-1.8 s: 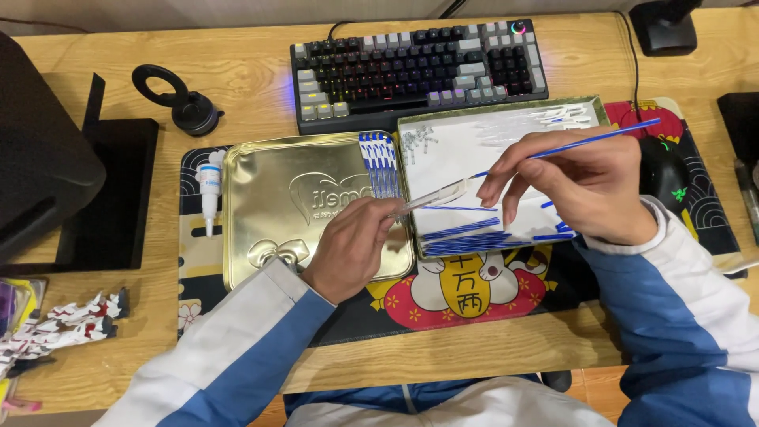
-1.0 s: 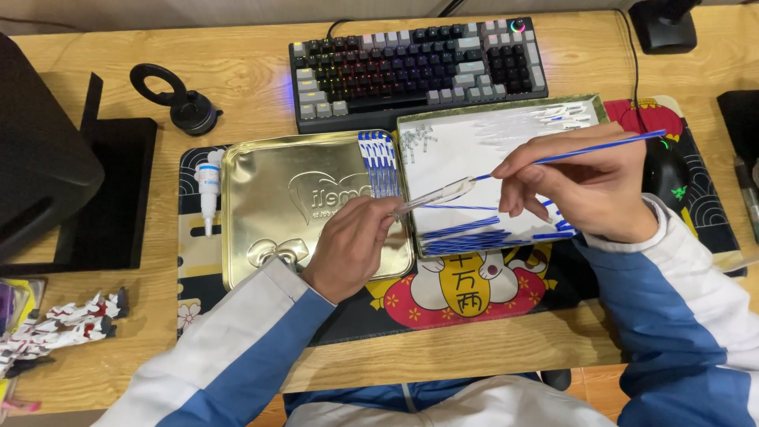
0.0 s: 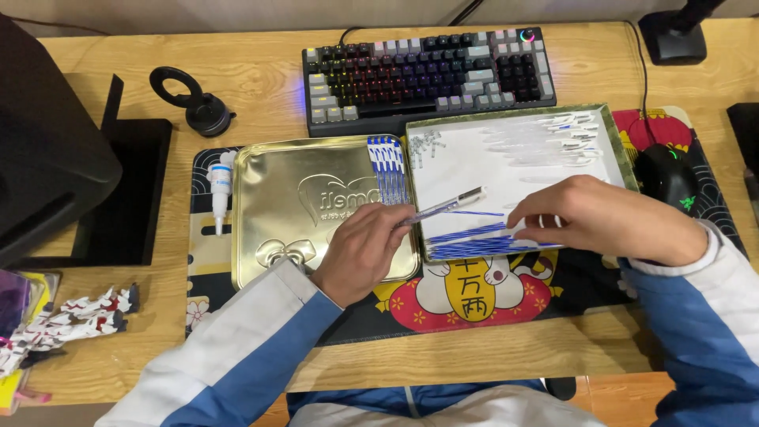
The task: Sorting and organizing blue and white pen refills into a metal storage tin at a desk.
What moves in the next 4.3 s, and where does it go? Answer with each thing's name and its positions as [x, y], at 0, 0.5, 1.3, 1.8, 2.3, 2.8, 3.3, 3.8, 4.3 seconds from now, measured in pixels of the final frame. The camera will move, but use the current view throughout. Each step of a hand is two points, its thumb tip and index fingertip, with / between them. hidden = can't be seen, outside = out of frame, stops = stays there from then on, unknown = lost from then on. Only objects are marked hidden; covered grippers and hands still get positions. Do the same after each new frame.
clear pen barrel with white end: [439, 210] [436, 206] [434, 205] [438, 202] [437, 196] [435, 195] [434, 195] [432, 209] [427, 213]
blue pen clicker piece: hidden hidden [565, 234] [531, 197] [526, 166] [516, 159] [497, 163] [485, 197] [454, 208]
left hand: [408, 231]/[411, 214] [406, 228]/[411, 210] [401, 225]/[407, 210] stops
right hand: [521, 242]/[507, 233] [562, 245]/[567, 246] [558, 242]/[565, 237] [529, 203]/[508, 194] [508, 177]/[500, 168] [500, 165]/[496, 161] [475, 173]/[479, 168] [517, 191]/[461, 201] [478, 205]/[462, 206]

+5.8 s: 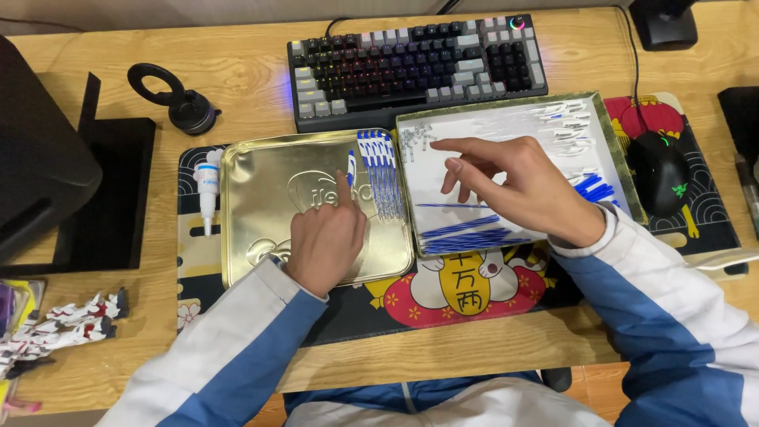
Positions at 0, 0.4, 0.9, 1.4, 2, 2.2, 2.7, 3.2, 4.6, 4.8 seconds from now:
clear pen barrel with white end: [352, 185] [357, 185] [370, 203] [369, 192] [366, 185] stops
left hand: [355, 211]/[339, 174] [355, 206]/[337, 169] [362, 201]/[354, 182] [368, 203]/[361, 175] [374, 201]/[360, 166] [375, 201]/[359, 164] [374, 198]/[357, 162] [374, 198]/[355, 161] [377, 191]/[356, 156] [378, 191]/[357, 156]
right hand: [455, 164]/[432, 146] [449, 173]/[431, 182] [446, 174]/[443, 201] [445, 176]/[446, 204] [429, 197]/[417, 203] [412, 233]/[402, 227] [401, 254]/[393, 235] [397, 256]/[387, 236] [394, 264]/[375, 236] [401, 245]/[385, 219]

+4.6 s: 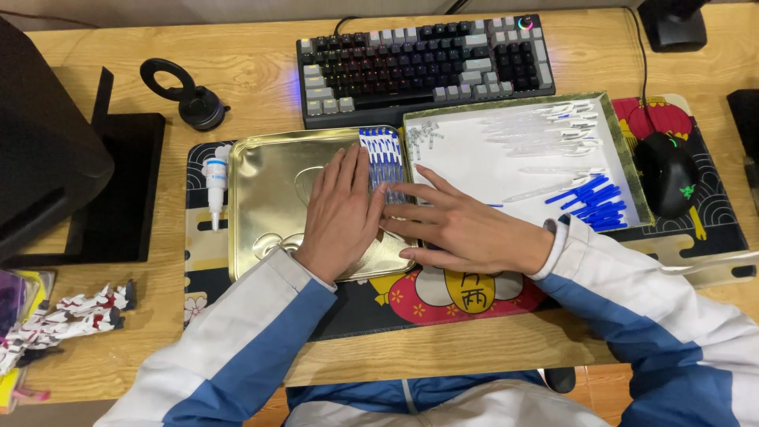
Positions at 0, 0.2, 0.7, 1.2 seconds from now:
right hand: [401, 258]/[382, 231] [408, 239]/[392, 214] [431, 206]/[415, 184] [433, 198]/[419, 178]

